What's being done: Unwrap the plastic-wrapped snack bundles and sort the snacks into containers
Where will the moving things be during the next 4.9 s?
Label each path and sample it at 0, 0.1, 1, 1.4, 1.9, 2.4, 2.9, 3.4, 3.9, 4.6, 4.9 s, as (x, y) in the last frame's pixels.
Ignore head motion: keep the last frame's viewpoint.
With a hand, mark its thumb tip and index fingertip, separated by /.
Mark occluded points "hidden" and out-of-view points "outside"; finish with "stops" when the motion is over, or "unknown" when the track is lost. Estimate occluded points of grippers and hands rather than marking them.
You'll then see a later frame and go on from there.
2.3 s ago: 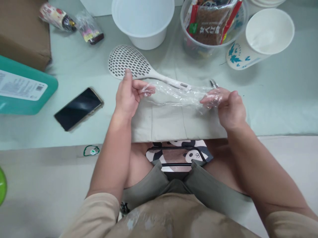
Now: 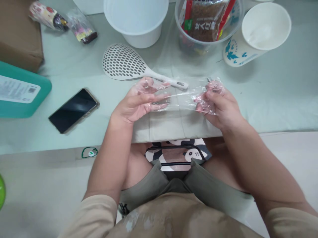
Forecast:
clear plastic wrap sheet: (180, 97) (180, 96) (179, 94) (179, 93) (177, 94) (178, 93) (177, 93) (170, 105) (180, 99) (183, 114) (182, 111)
left hand: (159, 100)/(153, 89) (161, 104)/(159, 84) (152, 85)/(151, 88) (147, 85)/(147, 87) (161, 94)/(152, 90) (156, 88)/(152, 87) (152, 84)/(150, 87) (157, 79)/(149, 83) (167, 98)/(167, 96) (187, 113)/(185, 112) (189, 108)/(185, 108)
right hand: (202, 92)/(206, 91) (202, 91)/(205, 91) (207, 93)/(212, 93) (215, 87)/(211, 96) (196, 98)/(202, 95) (196, 93)/(196, 93) (194, 97)/(193, 96) (188, 136)/(182, 140) (190, 105)/(184, 107) (185, 122)/(181, 130) (182, 116)/(178, 125)

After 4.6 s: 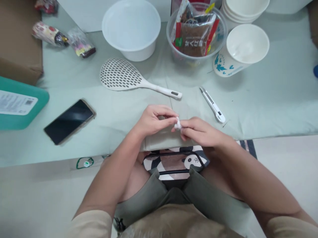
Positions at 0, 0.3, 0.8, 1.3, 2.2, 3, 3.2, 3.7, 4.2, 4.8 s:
clear plastic wrap sheet: (178, 124) (176, 120) (177, 115) (183, 106) (251, 31) hidden hidden hidden hidden hidden
plastic-wrapped pink, yellow and brown snack bundle: (82, 44) (82, 44) (82, 44) (82, 44) (82, 44) (82, 44) (82, 44) (77, 50) (104, 71) (178, 100)
white utility knife: (213, 105) (213, 105) (213, 105) (213, 105) (213, 105) (213, 105) (213, 105) (213, 105) (213, 105) (211, 99)
left hand: (181, 122)/(179, 121) (182, 118)/(179, 118) (179, 110)/(179, 104) (189, 105)/(190, 112) (239, 50)/(265, 17) (113, 70)/(117, 76) (85, 80)/(91, 81) (65, 91)/(77, 82) (87, 70)/(101, 70) (180, 95)/(181, 94)
right hand: (180, 131)/(176, 139) (176, 125)/(174, 134) (176, 115)/(181, 115) (185, 110)/(184, 108) (246, 56)/(246, 59) (163, 92)/(175, 108) (134, 96)/(139, 102) (82, 64)/(72, 45) (107, 87)/(89, 62) (204, 102)/(206, 93)

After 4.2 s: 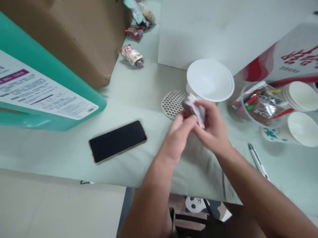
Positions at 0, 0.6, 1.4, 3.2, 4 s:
plastic-wrapped pink, yellow and brown snack bundle: (195, 110) (248, 155) (244, 147) (238, 141) (230, 138)
white utility knife: (258, 162) (263, 158) (272, 164) (256, 164) (249, 161)
left hand: (198, 114)/(195, 111) (257, 154)/(244, 146) (263, 156)/(239, 134) (248, 149)/(229, 127) (243, 135)/(224, 122)
right hand: (189, 123)/(192, 103) (263, 161)/(265, 152) (274, 173)/(266, 156) (257, 177)/(250, 156) (246, 177)/(243, 156)

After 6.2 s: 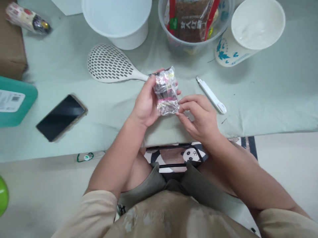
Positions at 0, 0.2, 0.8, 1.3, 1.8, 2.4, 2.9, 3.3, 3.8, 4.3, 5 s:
plastic-wrapped pink, yellow and brown snack bundle: (166, 91) (151, 83) (168, 103) (174, 105) (173, 105) (169, 102) (167, 104) (167, 105) (165, 110) (161, 109) (166, 88)
left hand: (154, 69)/(165, 67) (131, 61)/(149, 60) (165, 97)/(173, 82) (175, 93)/(182, 94) (174, 94)/(179, 96) (167, 95)/(177, 99) (166, 98)/(175, 101) (163, 100)/(173, 101) (160, 105)/(173, 104) (157, 103)/(169, 103) (169, 89)/(168, 77)
right hand: (179, 112)/(178, 116) (175, 115)/(175, 119) (181, 106)/(184, 100) (187, 95)/(186, 100) (188, 94)/(184, 100) (206, 76)/(203, 86) (193, 83)/(195, 92) (203, 76)/(203, 85) (186, 92)/(183, 87) (199, 81)/(202, 78) (174, 98)/(177, 98)

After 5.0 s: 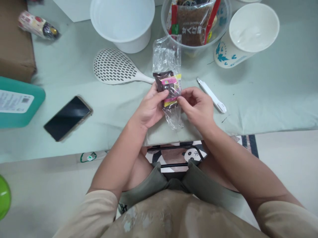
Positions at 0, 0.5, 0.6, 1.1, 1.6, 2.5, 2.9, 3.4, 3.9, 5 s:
plastic-wrapped pink, yellow and brown snack bundle: (168, 89) (163, 86) (160, 82) (147, 78) (147, 79) (171, 101) (177, 106) (174, 111) (171, 110) (171, 115)
left hand: (171, 89)/(170, 79) (162, 83)/(165, 74) (157, 80)/(165, 73) (141, 73)/(149, 67) (140, 76)/(147, 72) (172, 102)/(167, 90) (178, 104)/(175, 93) (171, 87)/(167, 99) (169, 86)/(164, 96) (173, 89)/(170, 97)
right hand: (176, 98)/(179, 98) (181, 91)/(184, 96) (178, 95)/(179, 96) (180, 101)/(178, 100) (176, 108)/(174, 103) (180, 99)/(186, 95) (195, 89)/(193, 99) (189, 90)/(190, 99) (176, 100)/(180, 102) (203, 83)/(196, 83)

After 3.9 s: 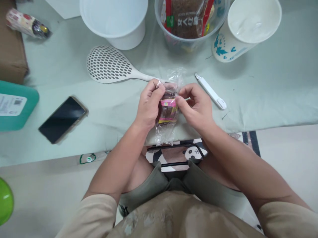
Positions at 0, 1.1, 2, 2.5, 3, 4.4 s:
plastic-wrapped pink, yellow and brown snack bundle: (168, 108) (168, 113) (167, 102) (162, 94) (161, 92) (179, 98)
left hand: (165, 82)/(160, 93) (169, 85)/(166, 94) (178, 97)/(169, 85) (160, 74)/(153, 72) (147, 70)/(150, 68) (142, 70)/(152, 72)
right hand: (174, 97)/(177, 99) (200, 77)/(193, 78) (184, 86)/(188, 95) (172, 102)/(179, 101) (169, 105)/(170, 109) (173, 99)/(180, 93)

